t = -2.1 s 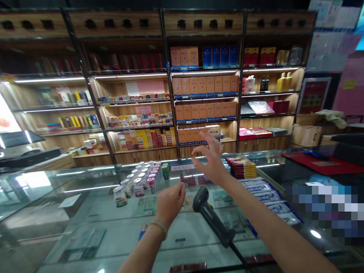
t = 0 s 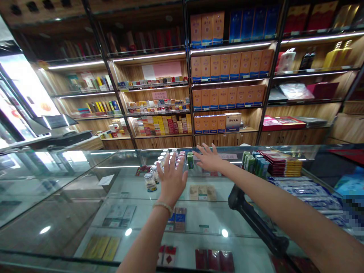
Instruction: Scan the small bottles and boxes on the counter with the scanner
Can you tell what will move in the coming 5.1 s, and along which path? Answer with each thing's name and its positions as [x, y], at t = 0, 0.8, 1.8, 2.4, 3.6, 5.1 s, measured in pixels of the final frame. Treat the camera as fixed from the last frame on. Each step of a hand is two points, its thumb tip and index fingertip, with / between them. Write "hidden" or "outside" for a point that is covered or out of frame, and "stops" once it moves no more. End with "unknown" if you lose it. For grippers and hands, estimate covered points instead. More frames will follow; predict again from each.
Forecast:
small green gum pack: [191, 162] [191, 162] [212, 162] [227, 158] [232, 167] [229, 168]
left hand: [184, 171]/[184, 158] [185, 171]/[184, 158] [206, 168]/[203, 158] [215, 161]/[219, 165] [221, 172]/[220, 168] [221, 174]/[220, 170]
right hand: [198, 163]/[193, 152] [194, 163]/[191, 158] [213, 156]/[215, 154] [238, 154]/[238, 156] [244, 169]/[242, 166] [236, 216]/[251, 197]

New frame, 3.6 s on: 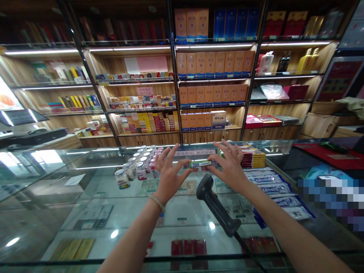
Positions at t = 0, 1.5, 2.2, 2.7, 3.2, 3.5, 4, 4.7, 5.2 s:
black handheld barcode scanner: [216, 206] [216, 206] [224, 181] [223, 180] [225, 179] [225, 180] [215, 184] [206, 194] [208, 195]
small green gum pack: [200, 163] [197, 164] [191, 162] stops
left hand: [189, 168]/[189, 164] [190, 170]/[188, 166] [184, 166]/[182, 163] stops
right hand: [210, 164]/[209, 161] [200, 208]/[217, 190] [216, 177]/[215, 179] [214, 181]/[220, 182] [213, 183]/[218, 186] [213, 184]/[217, 185] [213, 191]/[213, 177] [205, 201]/[205, 183] [201, 205]/[205, 181]

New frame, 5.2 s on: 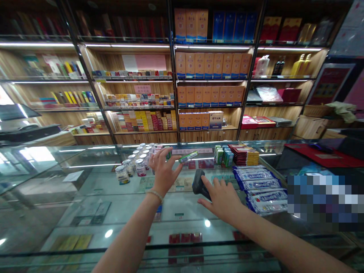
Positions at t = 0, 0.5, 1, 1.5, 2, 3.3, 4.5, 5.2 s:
black handheld barcode scanner: [205, 190] [210, 196] stops
small green gum pack: [188, 157] [188, 157] [195, 157] [200, 161] [204, 163] [222, 160] stops
left hand: [182, 162]/[181, 158] [182, 162]/[181, 158] [187, 164]/[186, 160] [195, 169]/[193, 164] [201, 172]/[200, 169] [216, 158]/[220, 154] [218, 152]/[220, 151] [218, 155]/[219, 146]
right hand: [199, 199]/[203, 177] [205, 176]/[208, 159] [205, 161]/[205, 153] [207, 159]/[207, 155] [209, 161]/[209, 157] [225, 156]/[225, 155] [226, 156]/[224, 152] [224, 156]/[223, 147]

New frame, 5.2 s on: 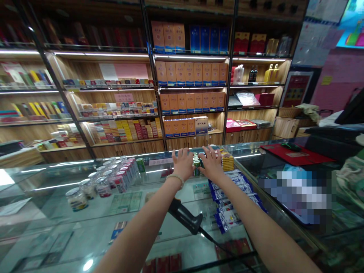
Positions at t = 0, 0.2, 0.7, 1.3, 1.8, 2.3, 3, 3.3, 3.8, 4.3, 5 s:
small green gum pack: [140, 165] [140, 165] [140, 165] [140, 165] [140, 165] [140, 165] [140, 165] [139, 170] [143, 172] [151, 171] [157, 175]
left hand: [192, 166]/[193, 156] [195, 167]/[192, 147] [184, 163]/[180, 146] [143, 165]/[140, 152] [123, 172]/[124, 163] [119, 177]/[119, 166] [117, 179]/[117, 167] [117, 179]/[116, 167] [124, 179]/[123, 168] [145, 183]/[138, 170] [148, 184]/[146, 179]
right hand: [200, 166]/[199, 157] [198, 168]/[198, 151] [195, 165]/[193, 150] [182, 163]/[180, 152] [167, 169]/[166, 160] [149, 168]/[148, 160] [139, 171]/[140, 163] [139, 169]/[140, 164] [142, 171]/[144, 167] [154, 169]/[156, 165] [163, 173]/[164, 168]

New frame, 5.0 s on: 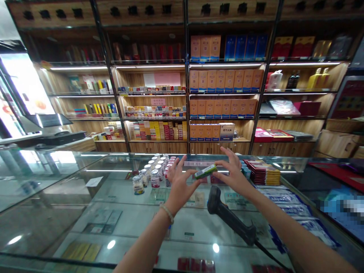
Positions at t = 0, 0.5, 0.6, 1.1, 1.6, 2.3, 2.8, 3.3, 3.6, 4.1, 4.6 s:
black handheld barcode scanner: [229, 218] [229, 218] [229, 218] [229, 218] [223, 209] [222, 207] [240, 209] [235, 226] [238, 225] [232, 203] [220, 210]
small green gum pack: [205, 172] [210, 177] [211, 177] [207, 173] [206, 174] [207, 175] [204, 175] [204, 174] [204, 174] [202, 173] [201, 172]
right hand: [214, 171]/[213, 167] [218, 177]/[217, 173] [218, 177]/[217, 172] [218, 199]/[222, 179] [217, 218]/[223, 196] [223, 213]/[225, 206] [235, 219]/[232, 214] [233, 240]/[229, 219] [238, 241]/[236, 227] [232, 211]/[234, 195] [225, 219]/[220, 203]

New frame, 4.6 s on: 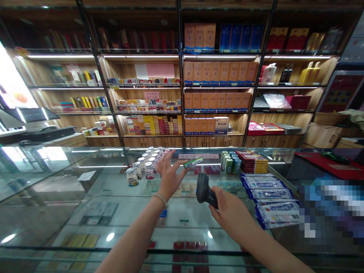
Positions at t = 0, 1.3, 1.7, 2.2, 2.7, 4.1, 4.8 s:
black handheld barcode scanner: [211, 197] [216, 208] stops
small green gum pack: [193, 162] [194, 164] [201, 164] [209, 169] [221, 165] [231, 169] [231, 169]
left hand: [186, 168]/[186, 162] [187, 168]/[187, 163] [194, 169]/[193, 164] [204, 177]/[204, 173] [208, 172]/[208, 164] [228, 165]/[229, 164] [227, 165]/[231, 161]
right hand: [215, 205]/[211, 191] [213, 174]/[214, 156] [211, 171]/[211, 159] [215, 170]/[216, 165] [226, 164]/[226, 159] [233, 166]/[234, 164] [235, 167]/[235, 161]

